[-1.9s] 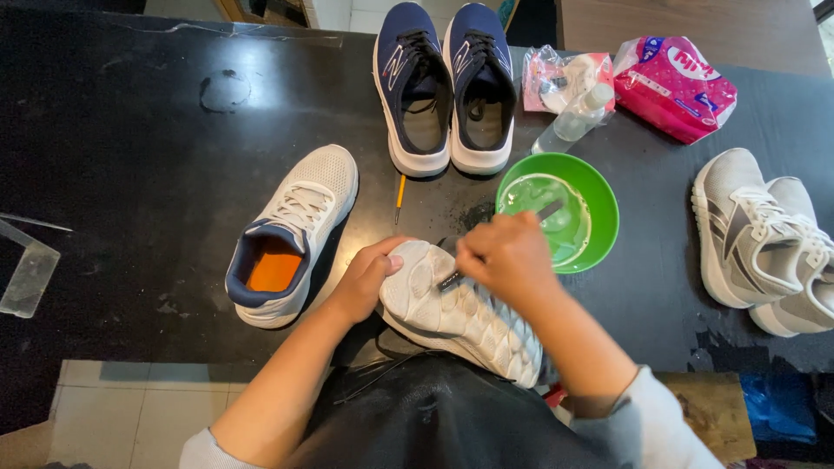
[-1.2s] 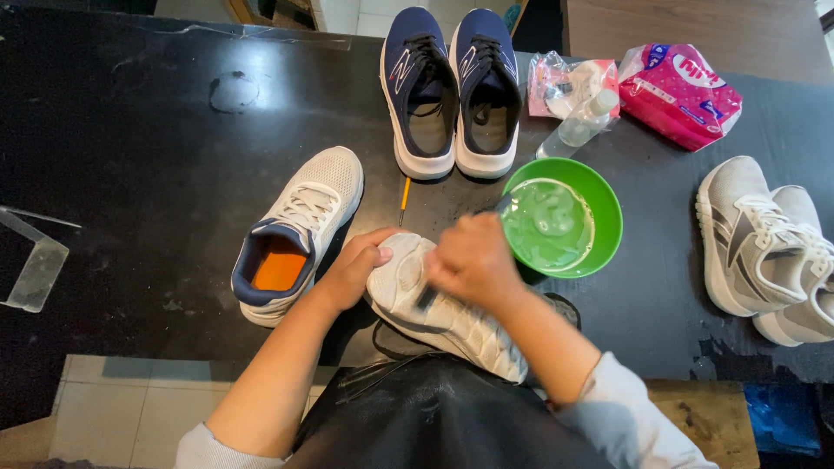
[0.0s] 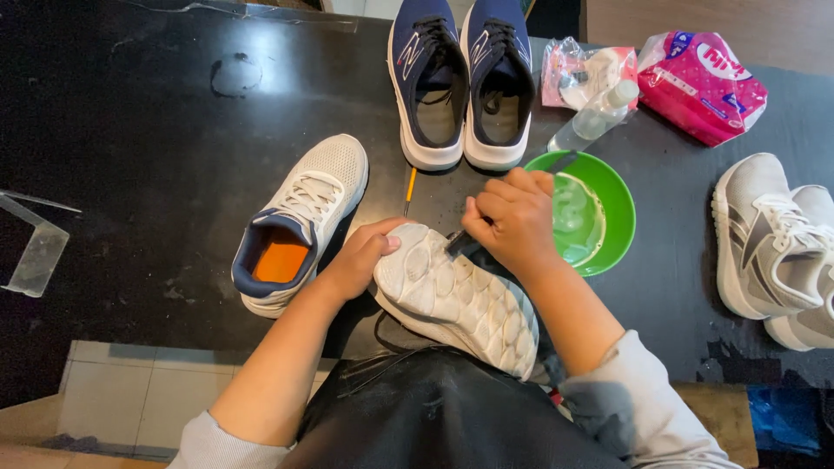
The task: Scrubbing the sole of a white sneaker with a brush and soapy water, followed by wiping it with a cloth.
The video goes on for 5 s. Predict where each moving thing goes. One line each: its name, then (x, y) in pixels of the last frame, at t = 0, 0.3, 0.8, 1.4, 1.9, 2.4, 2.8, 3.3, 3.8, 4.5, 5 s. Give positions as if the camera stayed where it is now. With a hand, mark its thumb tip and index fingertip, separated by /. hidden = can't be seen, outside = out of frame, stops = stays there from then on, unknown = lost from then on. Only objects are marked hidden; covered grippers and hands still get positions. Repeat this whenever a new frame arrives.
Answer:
white sneaker with patterned sole: (456, 297) (456, 299) (458, 302) (460, 303) (462, 306) (427, 290) (428, 291) (461, 303) stops
black toothbrush: (511, 205) (498, 215) (515, 212) (508, 213) (506, 226) (468, 271) (472, 264) (508, 221) (508, 222) (519, 212) (500, 229)
right hand: (467, 196)/(492, 225) (454, 212)/(482, 236) (472, 205)/(494, 230) (465, 206)/(488, 233) (459, 219)/(484, 248) (423, 271)/(454, 298) (427, 263)/(458, 289) (470, 212)/(491, 238) (471, 207)/(492, 237) (482, 198)/(501, 228) (463, 221)/(483, 252)

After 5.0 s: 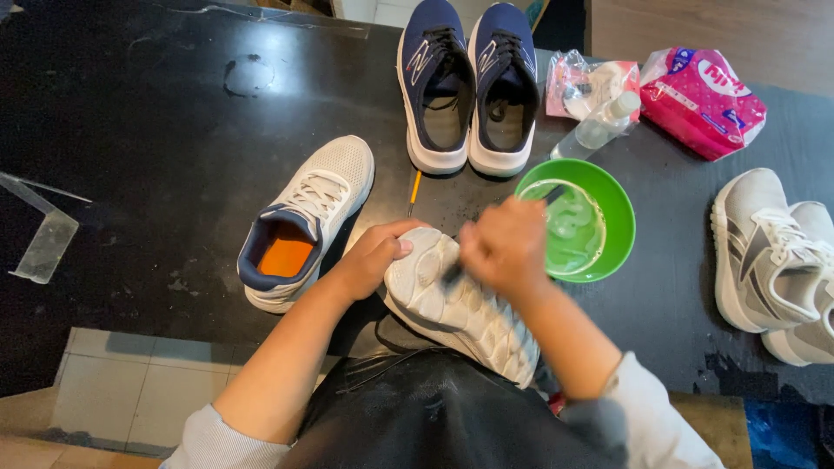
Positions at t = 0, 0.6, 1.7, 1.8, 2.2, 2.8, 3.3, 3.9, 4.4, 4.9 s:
white sneaker with patterned sole: (460, 306) (466, 306) (466, 304) (467, 310) (467, 309) (465, 303) (433, 287) (463, 304) (436, 286) (464, 310)
black toothbrush: (503, 232) (508, 193) (522, 202) (491, 245) (492, 231) (524, 200) (480, 271) (523, 246) (485, 274) (502, 252)
right hand: (467, 222)/(485, 254) (466, 190)/(496, 214) (479, 191)/(506, 220) (441, 243)/(475, 263) (447, 230)/(479, 250) (482, 184)/(501, 217) (435, 264)/(453, 285) (489, 230)/(504, 258) (444, 264)/(466, 289) (465, 241)/(484, 266)

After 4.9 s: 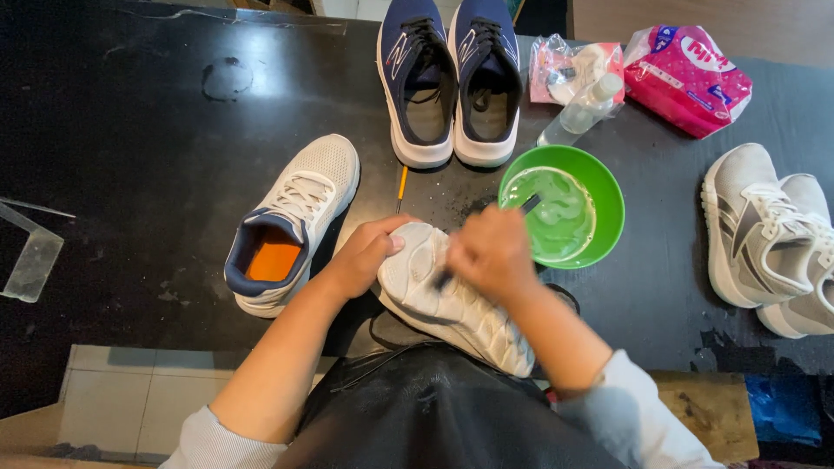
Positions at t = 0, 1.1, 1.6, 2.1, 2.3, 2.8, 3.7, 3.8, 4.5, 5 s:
black toothbrush: (487, 242) (476, 258) (484, 233) (511, 205) (469, 243) (493, 207) (462, 240) (469, 224) (483, 212) (514, 210)
right hand: (450, 233)/(471, 257) (429, 258)/(465, 281) (446, 225)/(469, 249) (470, 192)/(493, 221) (431, 243)/(453, 265) (452, 200)/(476, 226) (415, 237)/(442, 262) (427, 217)/(451, 240) (444, 204)/(467, 229) (481, 197)/(502, 226)

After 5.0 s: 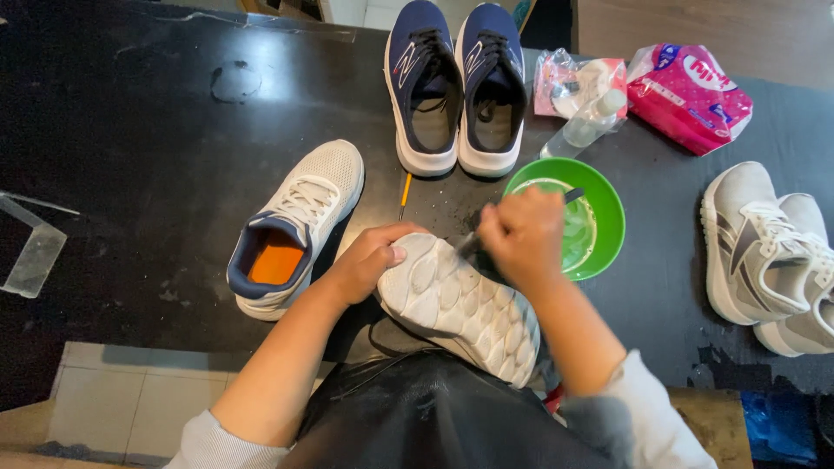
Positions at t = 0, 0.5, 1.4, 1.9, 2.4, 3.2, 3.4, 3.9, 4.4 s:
white sneaker with patterned sole: (457, 307) (464, 298) (415, 284) (422, 320) (416, 237) (420, 303) (422, 303) (425, 292) (420, 295)
black toothbrush: (519, 221) (593, 234) (578, 255) stops
gray and yellow cloth: (549, 321) (549, 321) (515, 301) (515, 282) (471, 280) (465, 245) (466, 243) (462, 264) (483, 294)
left hand: (400, 250)/(434, 236) (379, 200)/(428, 219) (391, 206)/(401, 226) (409, 208)/(419, 225) (401, 203)/(413, 220) (398, 216)/(410, 233) (398, 207)/(415, 222) (389, 187)/(409, 210) (375, 243)/(395, 243)
right hand: (486, 207)/(505, 237) (556, 215)/(569, 224) (548, 336)/(560, 340) (405, 275)/(392, 232) (398, 322)/(366, 302) (404, 257)/(397, 216) (419, 251)/(403, 210) (458, 290)/(457, 258) (489, 344)/(468, 333)

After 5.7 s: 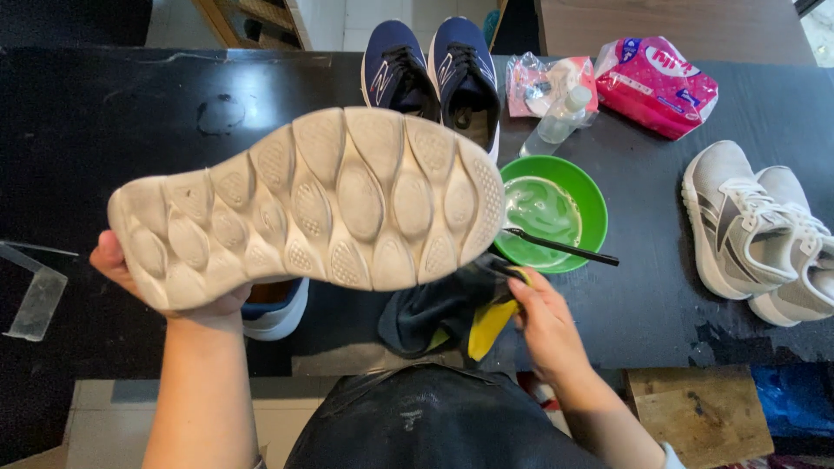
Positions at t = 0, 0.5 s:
white sneaker with patterned sole: (310, 206) (325, 196)
gray and yellow cloth: (450, 313) (415, 321)
left hand: (112, 241)/(158, 191) (177, 247)/(229, 202)
right hand: (511, 283)/(498, 279) (526, 282)/(533, 241)

